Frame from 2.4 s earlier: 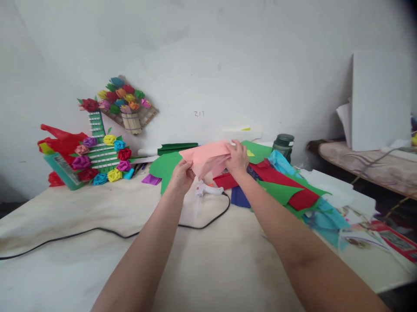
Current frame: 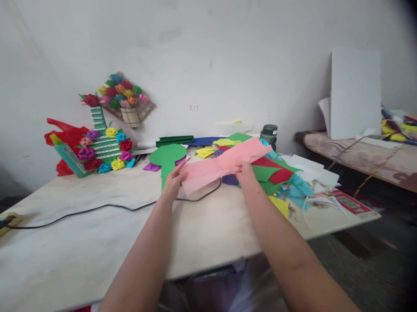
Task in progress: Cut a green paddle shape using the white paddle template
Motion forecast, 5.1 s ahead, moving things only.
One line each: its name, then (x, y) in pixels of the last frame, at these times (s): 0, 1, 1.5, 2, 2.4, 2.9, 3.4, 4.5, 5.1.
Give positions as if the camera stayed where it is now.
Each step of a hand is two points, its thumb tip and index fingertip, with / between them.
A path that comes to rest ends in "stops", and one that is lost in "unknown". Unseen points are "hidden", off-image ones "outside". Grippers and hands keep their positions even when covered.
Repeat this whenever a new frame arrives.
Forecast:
pink paper sheet: (225, 164) (222, 161) (228, 161) (226, 179) (226, 178) (225, 177) (222, 175) stops
right hand: (238, 165)/(240, 157) (233, 155)/(233, 154) (253, 147)/(253, 150) (257, 151)/(256, 157) (257, 154)/(256, 154) (262, 155)/(260, 149) (228, 159)/(229, 154) (212, 162)/(209, 159) (212, 166)/(220, 167)

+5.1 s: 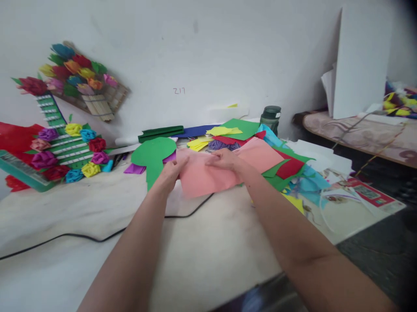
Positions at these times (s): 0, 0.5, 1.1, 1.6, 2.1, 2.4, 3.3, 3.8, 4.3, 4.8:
pink paper sheet: (220, 172) (220, 168) (221, 166) (219, 170) (220, 170) (220, 170) (220, 172) (220, 170) (220, 170) (220, 163)
left hand: (189, 158)/(191, 164) (193, 166)/(193, 167) (190, 162)/(189, 165) (185, 159)/(183, 161) (186, 160)/(185, 161) (186, 160)/(184, 162) (192, 156)/(190, 157) (190, 156)/(186, 160) (189, 155)/(186, 159) (178, 150)/(176, 155)
right hand: (207, 163)/(217, 164) (213, 148)/(212, 150) (219, 141)/(217, 140) (195, 167)/(191, 157) (197, 161)/(203, 163) (196, 158)/(193, 157) (194, 157)/(196, 161) (195, 156)/(202, 160) (197, 155)/(205, 158) (210, 147)/(222, 153)

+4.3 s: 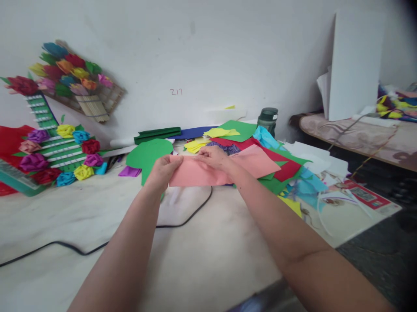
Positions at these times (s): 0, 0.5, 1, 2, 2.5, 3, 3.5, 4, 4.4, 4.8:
pink paper sheet: (217, 172) (217, 166) (214, 162) (204, 151) (194, 152) (193, 182) stops
left hand: (186, 158)/(183, 162) (174, 153)/(172, 158) (165, 150)/(164, 158) (150, 157)/(150, 153) (127, 160)/(143, 160) (142, 196)/(142, 185) (144, 191)/(143, 191) (144, 189)/(138, 196) stops
right hand: (194, 158)/(202, 161) (207, 149)/(219, 155) (214, 146)/(231, 150) (215, 145)/(215, 144) (210, 148)/(205, 147) (203, 192)/(204, 186) unknown

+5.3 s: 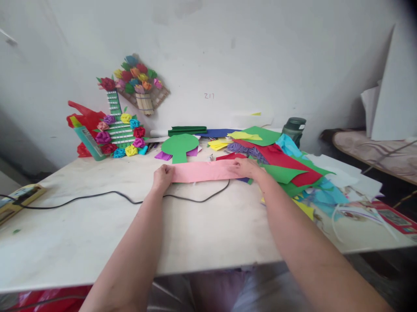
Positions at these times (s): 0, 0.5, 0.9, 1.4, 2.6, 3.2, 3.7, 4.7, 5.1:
left hand: (173, 169)/(170, 174) (173, 170)/(170, 174) (173, 170)/(171, 174) (173, 168)/(168, 175) (172, 167)/(162, 162) (170, 164)/(169, 168) (167, 163)/(166, 161) (168, 167)/(171, 166) (172, 169)/(170, 167)
right hand: (230, 168)/(234, 167) (230, 165)/(232, 165) (230, 165)/(230, 165) (231, 164)/(232, 164) (236, 159)/(233, 155) (207, 182)/(197, 171) (210, 171)/(207, 165) (214, 168)/(209, 163) (215, 168)/(210, 163)

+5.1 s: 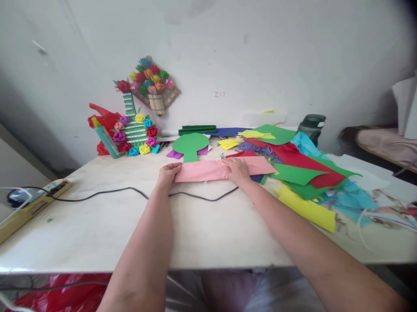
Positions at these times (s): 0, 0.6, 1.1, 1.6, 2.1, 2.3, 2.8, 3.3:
pink paper sheet: (223, 169) (224, 168) (225, 168) (231, 167) (224, 154) (223, 151) (223, 145) (203, 146)
right hand: (226, 167)/(222, 162) (232, 162)/(229, 159) (224, 161)/(223, 164) (209, 164)/(200, 170) (234, 151)/(231, 149) (240, 144)/(236, 143) (230, 139)/(227, 138) (213, 137)/(207, 140)

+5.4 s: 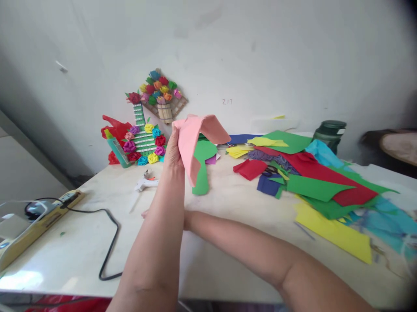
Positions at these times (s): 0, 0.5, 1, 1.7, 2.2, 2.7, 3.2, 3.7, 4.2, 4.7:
pink paper sheet: (194, 134) (194, 135) (194, 146) (210, 163) (224, 187) (229, 189) (228, 192) stops
small red paper piece: (249, 169) (249, 169) (249, 169) (263, 165) (275, 163) (277, 138) (287, 146) stops
left hand: (175, 124)/(186, 125) (173, 126)/(189, 126) (174, 140)/(185, 139) (198, 157)/(204, 157) (218, 181)/(213, 184) (219, 186)/(213, 187) (224, 187)/(214, 188) (209, 177)/(191, 163) (199, 176)/(183, 162) (198, 173)/(177, 165)

